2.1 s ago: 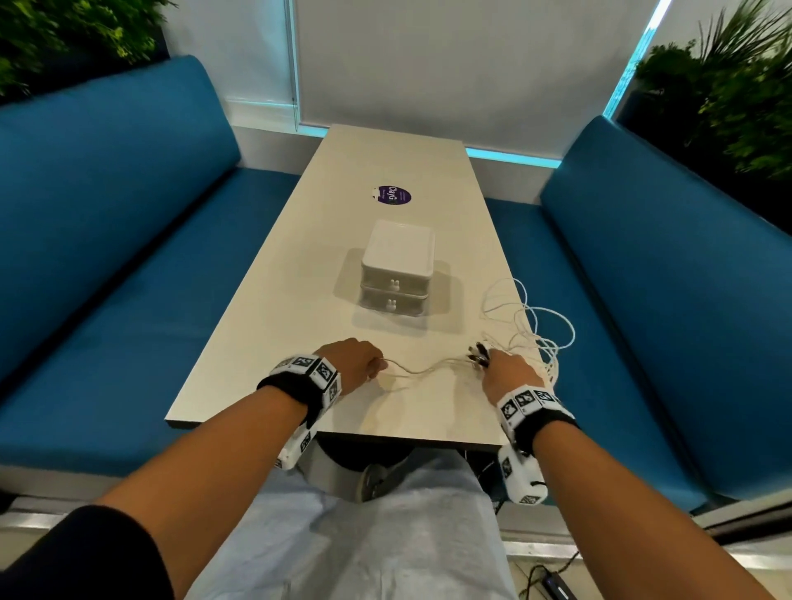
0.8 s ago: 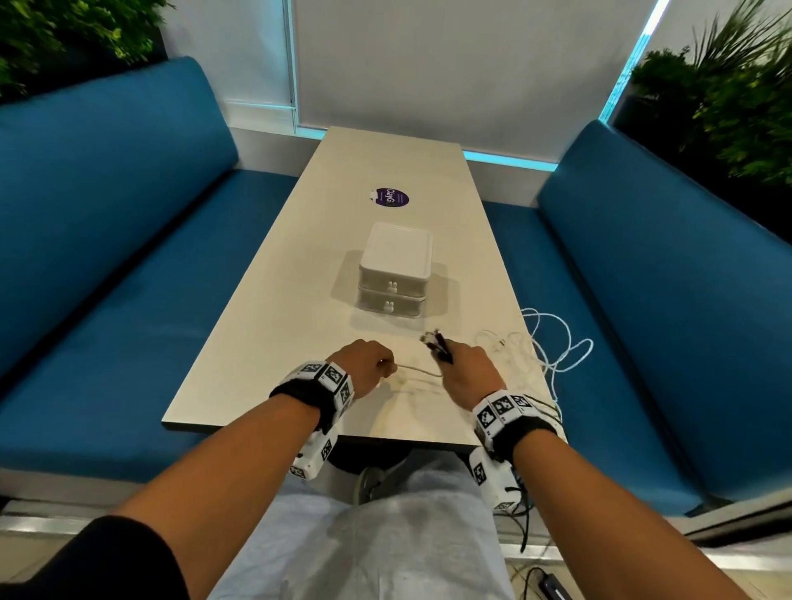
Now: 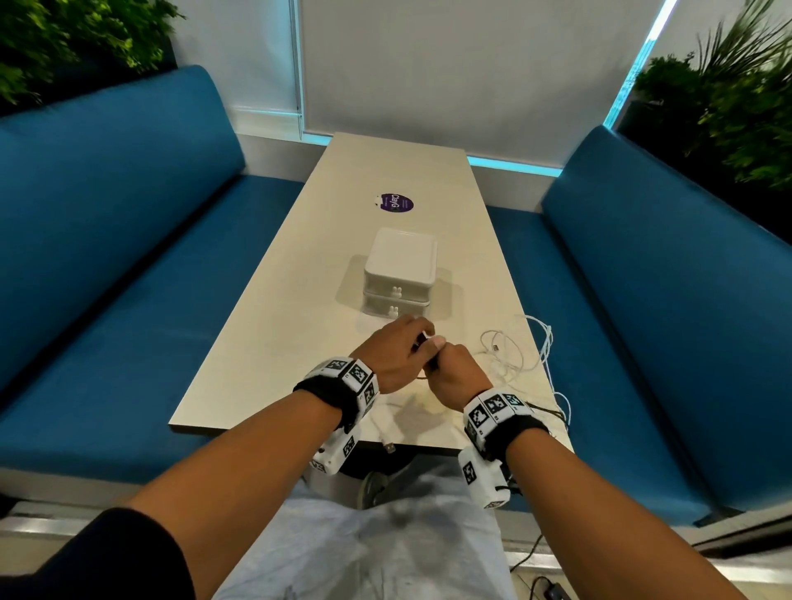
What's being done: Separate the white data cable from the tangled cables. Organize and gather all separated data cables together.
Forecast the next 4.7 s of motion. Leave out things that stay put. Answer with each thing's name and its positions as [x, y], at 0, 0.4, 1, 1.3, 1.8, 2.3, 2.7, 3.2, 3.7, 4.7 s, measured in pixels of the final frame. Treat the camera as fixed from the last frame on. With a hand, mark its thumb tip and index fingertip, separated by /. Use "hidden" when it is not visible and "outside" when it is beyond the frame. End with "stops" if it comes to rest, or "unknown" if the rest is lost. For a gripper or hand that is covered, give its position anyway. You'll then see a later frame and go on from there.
bundle of black and white data cables: [493, 365] [489, 365] [485, 364] [487, 364] [480, 364] [416, 362] [411, 363] [414, 358] [391, 325] [407, 312]
left hand: [439, 336]/[433, 337] [413, 323]/[401, 341] [404, 320]/[391, 338] [400, 317]/[383, 336] [411, 320]/[398, 362] [356, 305]/[353, 324] [359, 291]/[372, 295] [394, 359]/[383, 341] [303, 293]/[294, 298] [312, 270]/[302, 282]
right hand: [426, 359]/[425, 371] [394, 365]/[403, 370] [404, 361]/[400, 374] [409, 361]/[417, 374] [406, 349]/[408, 364] [412, 376]/[423, 381] [402, 382]/[411, 385] [433, 366]/[426, 363] [442, 358]/[438, 343] [480, 365]/[489, 366]

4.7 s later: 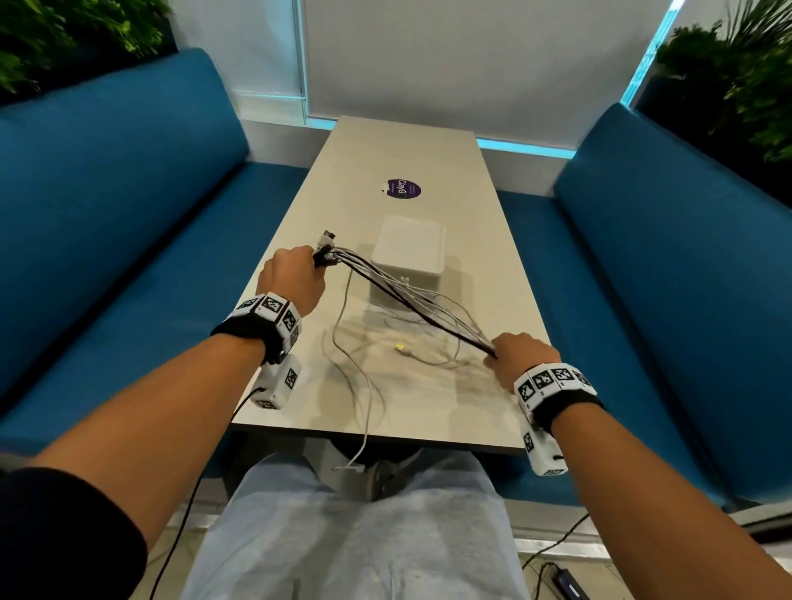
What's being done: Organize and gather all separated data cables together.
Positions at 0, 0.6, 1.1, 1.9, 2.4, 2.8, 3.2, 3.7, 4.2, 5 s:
bundle of black and white data cables: [415, 303] [469, 309] [490, 297] [384, 347] [399, 344] [416, 348] stops
left hand: [317, 261]/[307, 273] [372, 293]/[356, 302] [379, 282]/[365, 296] [256, 325]/[244, 334] [289, 342]/[268, 347] stops
right hand: [490, 358]/[500, 358] [572, 344]/[582, 349] [609, 339]/[598, 332] [452, 387]/[468, 358] [489, 363]/[479, 338] [531, 372]/[548, 313] [530, 377]/[564, 351] [548, 374]/[586, 353] [532, 346]/[570, 339] [584, 369]/[590, 374]

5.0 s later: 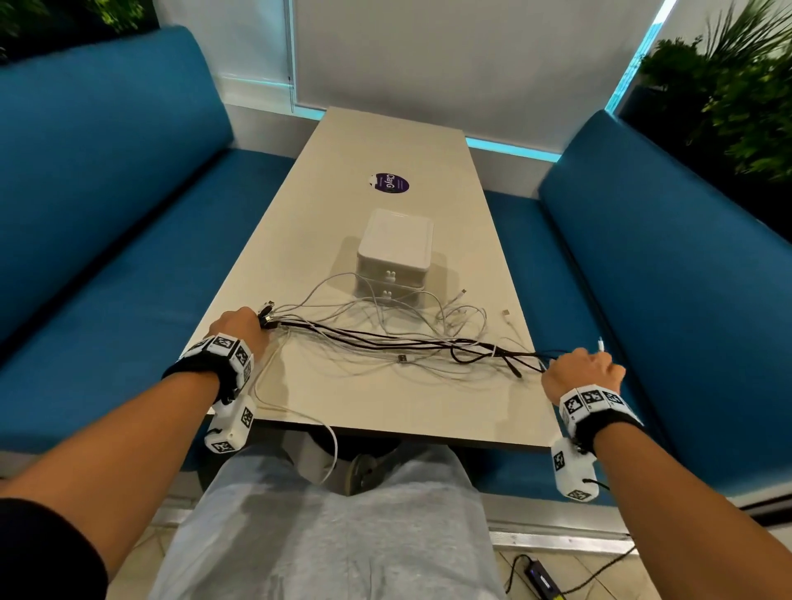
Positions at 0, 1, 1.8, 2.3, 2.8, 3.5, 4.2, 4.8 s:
right hand: [563, 366]/[569, 371] [511, 377]/[494, 356] [508, 365]/[502, 365] [494, 372]/[502, 376] [506, 359]/[516, 373] [494, 342]/[522, 337] [548, 375]/[541, 372] [494, 370]/[516, 380]

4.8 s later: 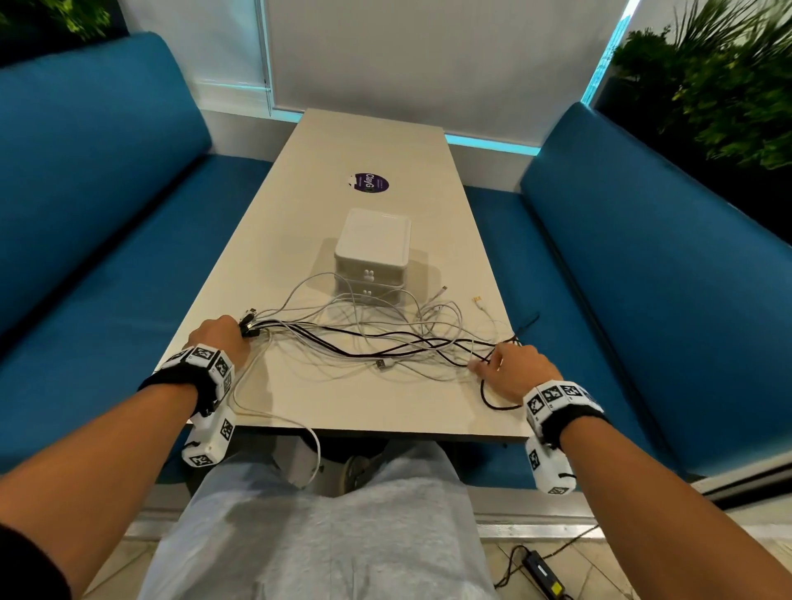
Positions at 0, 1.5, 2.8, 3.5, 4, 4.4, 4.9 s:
bundle of black and white data cables: [386, 345] [375, 326] [392, 345] [382, 352] [372, 310] [379, 317] [393, 323]
left hand: [254, 338]/[233, 349] [235, 295]/[222, 307] [327, 306]/[305, 309] [344, 319]/[321, 325] [294, 272]/[277, 283] [260, 281]/[244, 295] [242, 287]/[224, 303]
right hand: [476, 364]/[498, 373] [500, 349]/[501, 337] [404, 315]/[430, 271] [342, 338]/[342, 334] [395, 346]/[400, 345] [467, 357]/[482, 358] [558, 367]/[553, 362]

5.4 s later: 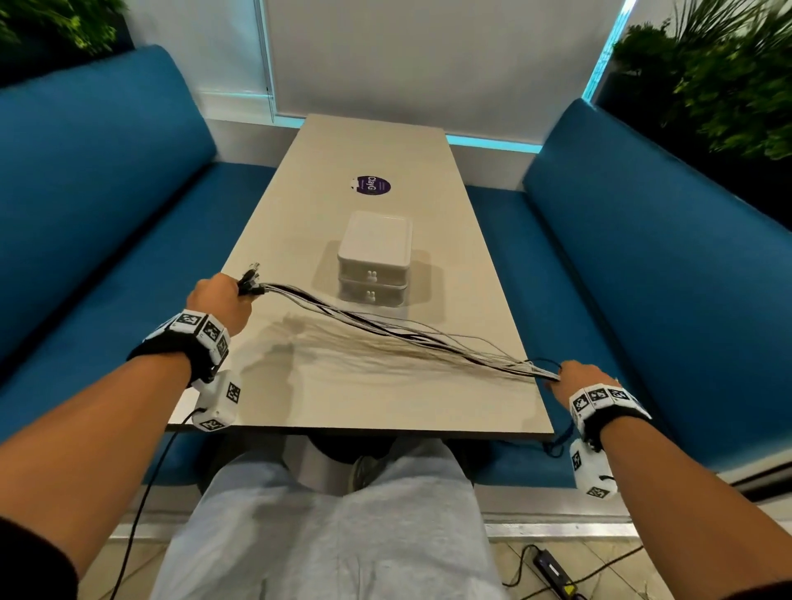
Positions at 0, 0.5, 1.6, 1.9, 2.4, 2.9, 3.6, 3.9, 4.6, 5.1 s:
bundle of black and white data cables: [402, 332] [403, 349] [373, 356] [371, 335] [331, 332] [348, 333] [344, 327] [316, 332] [365, 342] [369, 321]
left hand: [251, 294]/[234, 311] [276, 295]/[258, 310] [330, 330]/[309, 335] [338, 282]/[321, 299] [334, 260]/[324, 290] [269, 222]/[253, 255] [318, 242]/[310, 275] [307, 250]/[297, 282] [349, 326]/[333, 339] [353, 339]/[350, 337]
right hand: [551, 381]/[566, 383] [538, 391]/[556, 352] [345, 343]/[343, 332] [376, 351]/[387, 348] [323, 364]/[324, 312] [368, 365]/[386, 348] [328, 361]/[349, 286] [324, 336]/[335, 334] [371, 342]/[388, 353] [368, 318]/[380, 332]

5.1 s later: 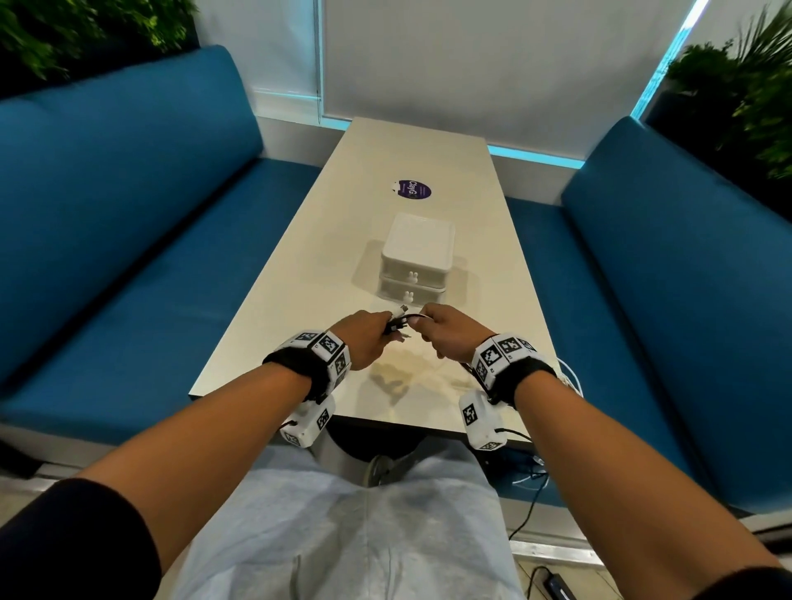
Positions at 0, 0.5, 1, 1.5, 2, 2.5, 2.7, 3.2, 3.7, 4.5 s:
bundle of black and white data cables: [410, 319] [408, 327] [405, 300] [416, 318] [407, 316] [405, 314] [398, 301] [394, 298] [380, 309] [372, 351]
left hand: [392, 335]/[389, 334] [403, 334]/[380, 339] [362, 282]/[342, 288] [376, 289]/[355, 304] [379, 303]/[359, 308] [386, 308]/[366, 314] [374, 290]/[360, 300] [417, 296]/[381, 303] [401, 306]/[386, 324] [365, 284]/[356, 300]
right hand: [410, 316]/[421, 331] [409, 327]/[418, 342] [424, 328]/[431, 335] [425, 357]/[439, 344] [386, 324]/[417, 266] [382, 329]/[398, 287] [395, 318]/[403, 322] [396, 336]/[402, 335] [377, 344]/[383, 341] [424, 370]/[455, 381]

